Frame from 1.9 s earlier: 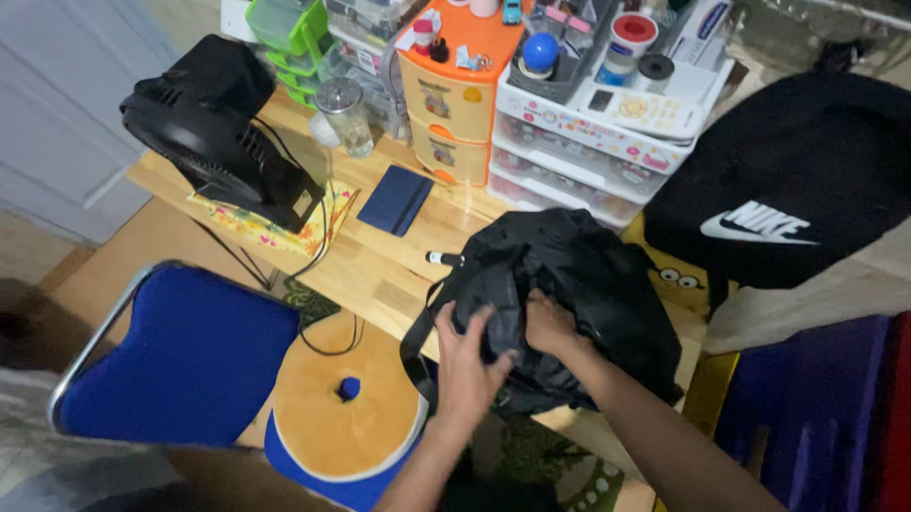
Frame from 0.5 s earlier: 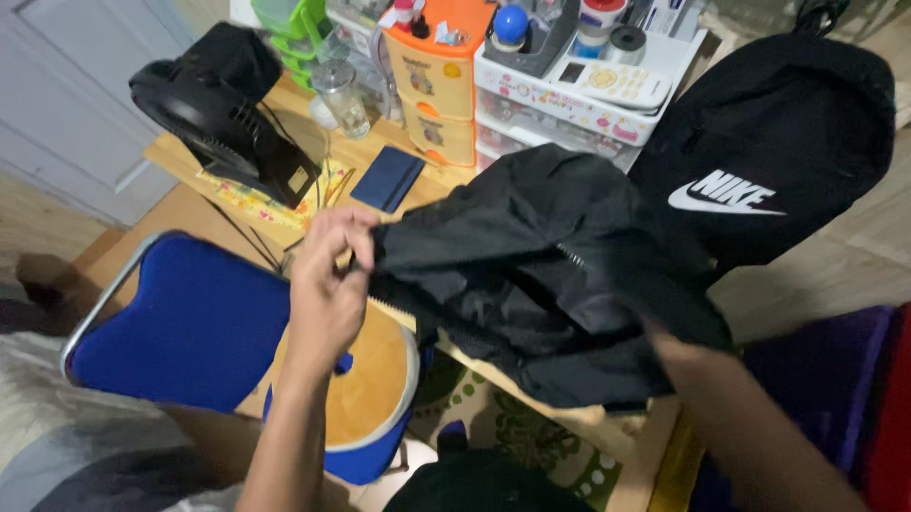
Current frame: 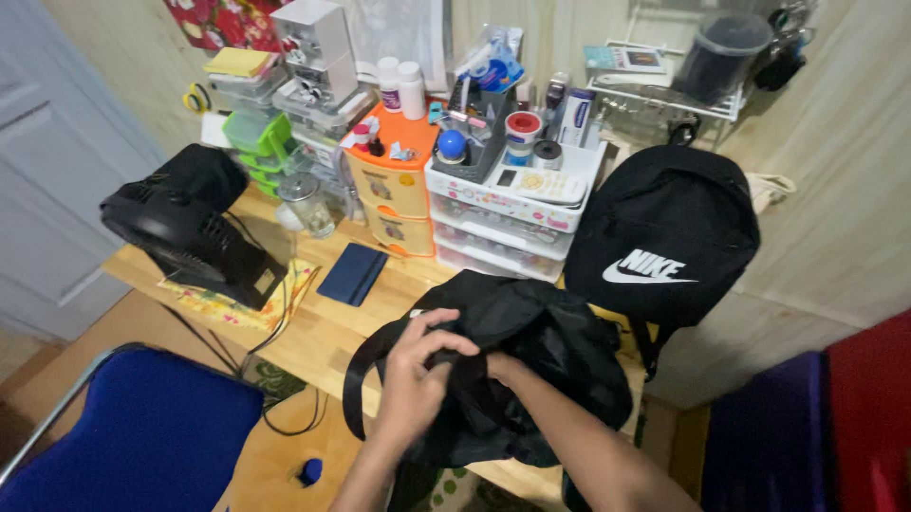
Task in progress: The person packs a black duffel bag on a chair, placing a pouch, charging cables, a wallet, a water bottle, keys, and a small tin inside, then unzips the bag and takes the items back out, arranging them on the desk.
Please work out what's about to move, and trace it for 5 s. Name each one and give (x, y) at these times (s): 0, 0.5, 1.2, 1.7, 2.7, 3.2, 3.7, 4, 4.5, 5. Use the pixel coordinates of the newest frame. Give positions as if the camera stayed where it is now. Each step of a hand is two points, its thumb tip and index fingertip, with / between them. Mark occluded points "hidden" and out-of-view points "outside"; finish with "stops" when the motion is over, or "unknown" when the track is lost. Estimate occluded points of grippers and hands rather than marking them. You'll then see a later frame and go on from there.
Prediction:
black duffel bag: (505, 370) (513, 371) (487, 410) (482, 420) (472, 403) (493, 375) (491, 378) (501, 383) (464, 351) (435, 239)
light blue case: hidden hidden hidden hidden (400, 269) (360, 270) (369, 276) (353, 274) stops
left hand: (443, 369)/(467, 348) (462, 419)/(483, 386) (400, 424)/(391, 399) (412, 380)/(419, 363) (422, 308)/(381, 265) (375, 290)/(342, 270) (382, 300)/(351, 265) (418, 310)/(399, 279) (415, 359)/(423, 332) (262, 199)/(288, 168)
right hand: (445, 337)/(459, 317) (434, 348)/(446, 330) (422, 361)/(429, 349) (436, 368)/(438, 360) (471, 281)/(469, 249) (554, 380)/(590, 334) (559, 383)/(591, 341) (567, 368)/(584, 362) (521, 287)/(529, 282) (584, 126)/(594, 121)

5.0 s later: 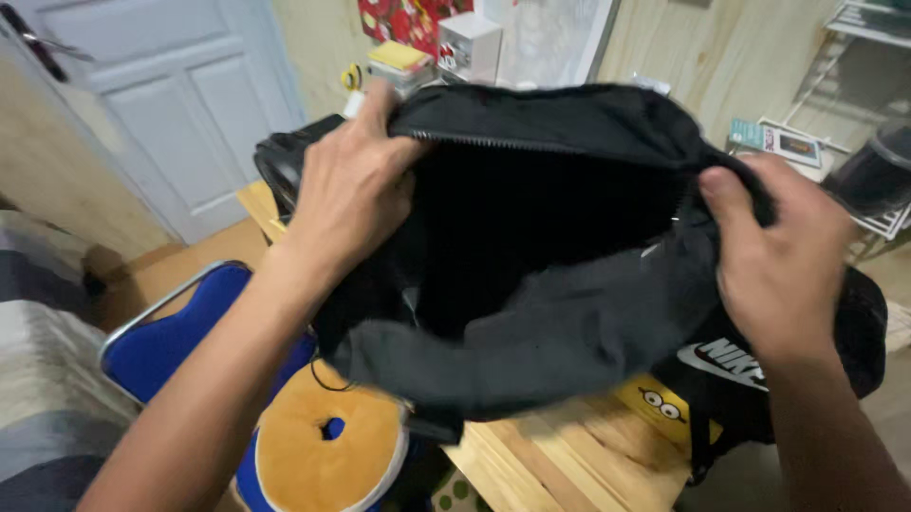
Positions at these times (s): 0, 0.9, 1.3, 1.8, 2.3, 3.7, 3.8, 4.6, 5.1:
black duffel bag: (534, 249) (497, 341) (405, 357) (293, 352) (280, 381) (504, 391) (513, 410) (511, 429) (496, 385)
left hand: (397, 172)/(426, 152) (321, 255)/(349, 230) (221, 275)/(232, 268) (125, 257)/(129, 250) (204, 418)/(219, 385) (521, 392)/(543, 367) (577, 451)/(594, 423) (509, 397)/(513, 354) (507, 351)/(503, 311)
right hand: (709, 190)/(721, 188) (613, 252)/(620, 249) (592, 300)/(600, 294) (494, 243)/(499, 221) (433, 383)/(438, 381) (624, 434)/(618, 426) (651, 454)/(635, 449) (512, 446)/(541, 405) (487, 436)/(517, 395)

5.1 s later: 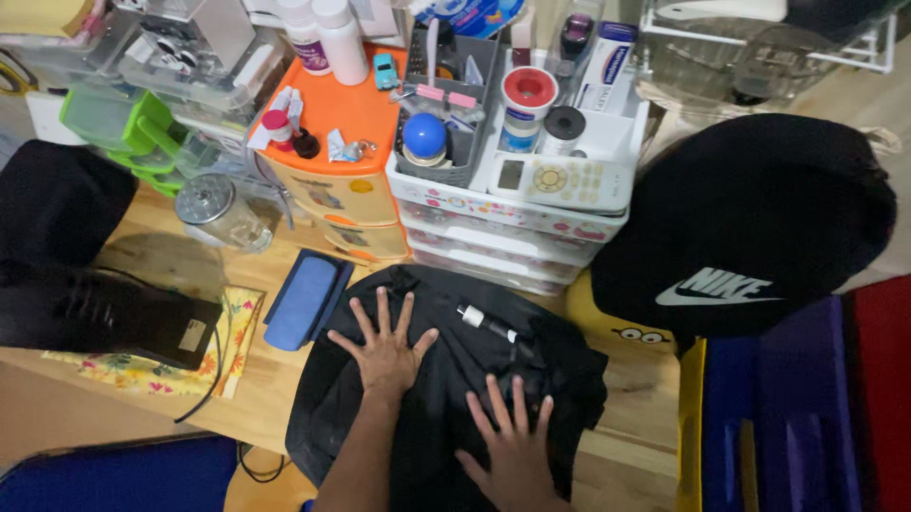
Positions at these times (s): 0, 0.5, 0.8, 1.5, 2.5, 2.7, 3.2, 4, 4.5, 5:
black duffel bag: (444, 391) (450, 382) (444, 378) (433, 410) (433, 410) (433, 410) (438, 417) (425, 405) outside (532, 390)
left hand: (435, 335)/(409, 294) (460, 375)/(431, 322) (448, 377)/(429, 324) outside/(492, 501) (395, 387)/(294, 369) (328, 431)/(219, 424) (396, 364)/(348, 311) (488, 507)/(446, 449) (325, 315)/(333, 323) (148, 344)/(128, 328)
right hand: (463, 456)/(472, 396) (473, 406)/(478, 360) (463, 418)/(464, 362) (566, 501)/(549, 451) (491, 356)/(493, 270) (503, 341)/(503, 260) (454, 403)/(434, 348) (518, 439)/(522, 437) (557, 293)/(613, 219) (656, 231)/(629, 212)

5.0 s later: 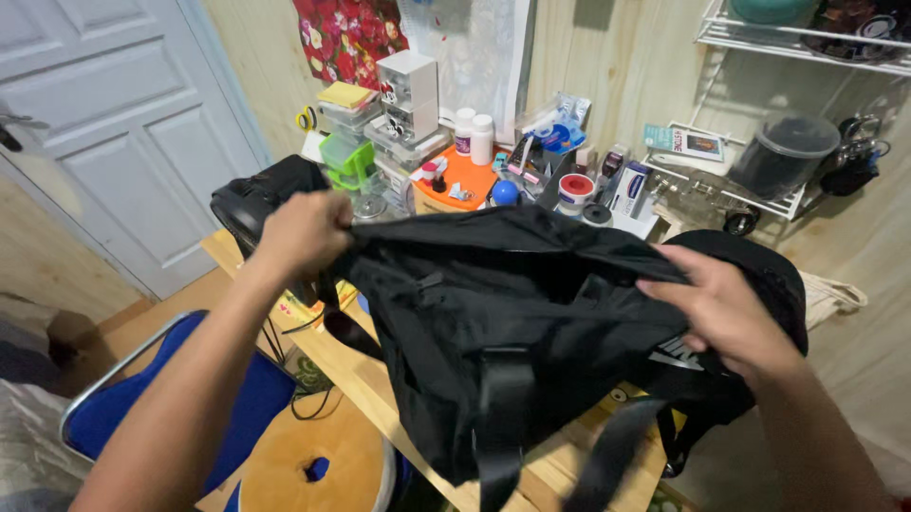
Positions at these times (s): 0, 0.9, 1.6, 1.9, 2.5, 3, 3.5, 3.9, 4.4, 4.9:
black duffel bag: (520, 327) (203, 209) (206, 438) (230, 443) (218, 429) (231, 387) (274, 376) hidden hidden hidden
left hand: (346, 234)/(342, 224) (63, 135)/(87, 107) (116, 408)/(142, 391) (134, 423)/(142, 404) (271, 480)/(271, 463) (293, 354)/(286, 359) unknown
right hand: (640, 286)/(630, 275) (348, 139)/(350, 144) (282, 389)/(289, 354) (312, 398)/(322, 373) (285, 396)/(308, 370) (294, 411)/(318, 379) (297, 407)/(324, 375) (442, 303)/(475, 275) outside unknown

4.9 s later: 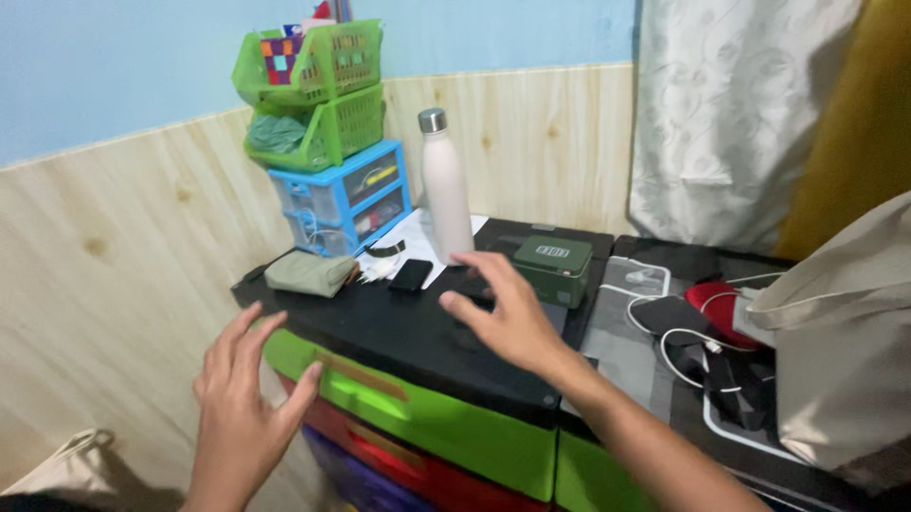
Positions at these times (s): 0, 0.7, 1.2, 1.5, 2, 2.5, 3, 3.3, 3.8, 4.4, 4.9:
white water bottle with steel cap: (446, 189) (446, 189) (446, 189) (441, 189) (444, 140) (455, 75) (368, 71) (335, 97) (50, 296) hidden hidden
left hand: (316, 373)/(277, 320) (434, 163)/(400, 109) (473, 118)/(457, 71) (467, 123)/(449, 96) (452, 62)/(435, 46) (374, 149)/(366, 123) (360, 108)/(365, 85) (321, 136)/(322, 114) (35, 332)/outside unknown
right hand: (446, 303)/(454, 256) (502, 164)/(525, 126) (442, 159)/(484, 104) (418, 182)/(460, 125) (447, 199)/(484, 166) (444, 129)/(475, 105) (385, 101)/(385, 98) (344, 126)/(345, 122) (90, 369)/(90, 317) unknown

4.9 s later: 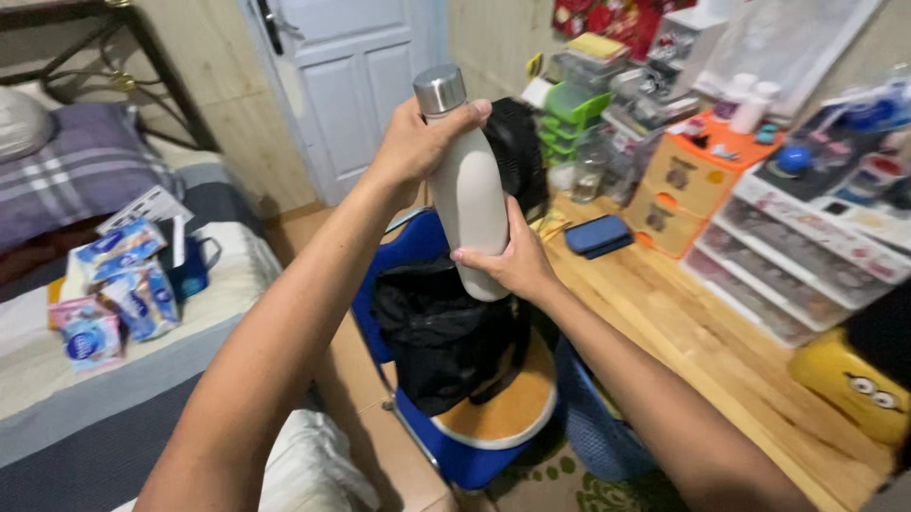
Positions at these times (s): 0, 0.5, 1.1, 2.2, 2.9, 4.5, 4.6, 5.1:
black duffel bag: (448, 334) (448, 334) (445, 345) (452, 316) (472, 278) hidden hidden hidden
light blue case: (595, 233) (595, 233) (595, 233) (595, 233) (603, 228) (621, 222) stops
white water bottle with steel cap: (467, 188) (430, 245) (439, 306) (458, 307) (450, 272) hidden hidden hidden
left hand: (484, 108)/(477, 120) (441, 218)/(433, 207) (447, 301)/(434, 292) (454, 291)/(437, 297) (573, 243)/(571, 233) (745, 391)/(761, 355) (777, 391)/(794, 356) outside
right hand: (455, 256)/(485, 188) (438, 290)/(448, 237) (488, 300)/(469, 277) (486, 297)/(472, 265) (591, 268)/(612, 243) (730, 432)/(731, 421) (764, 428)/(766, 418) outside

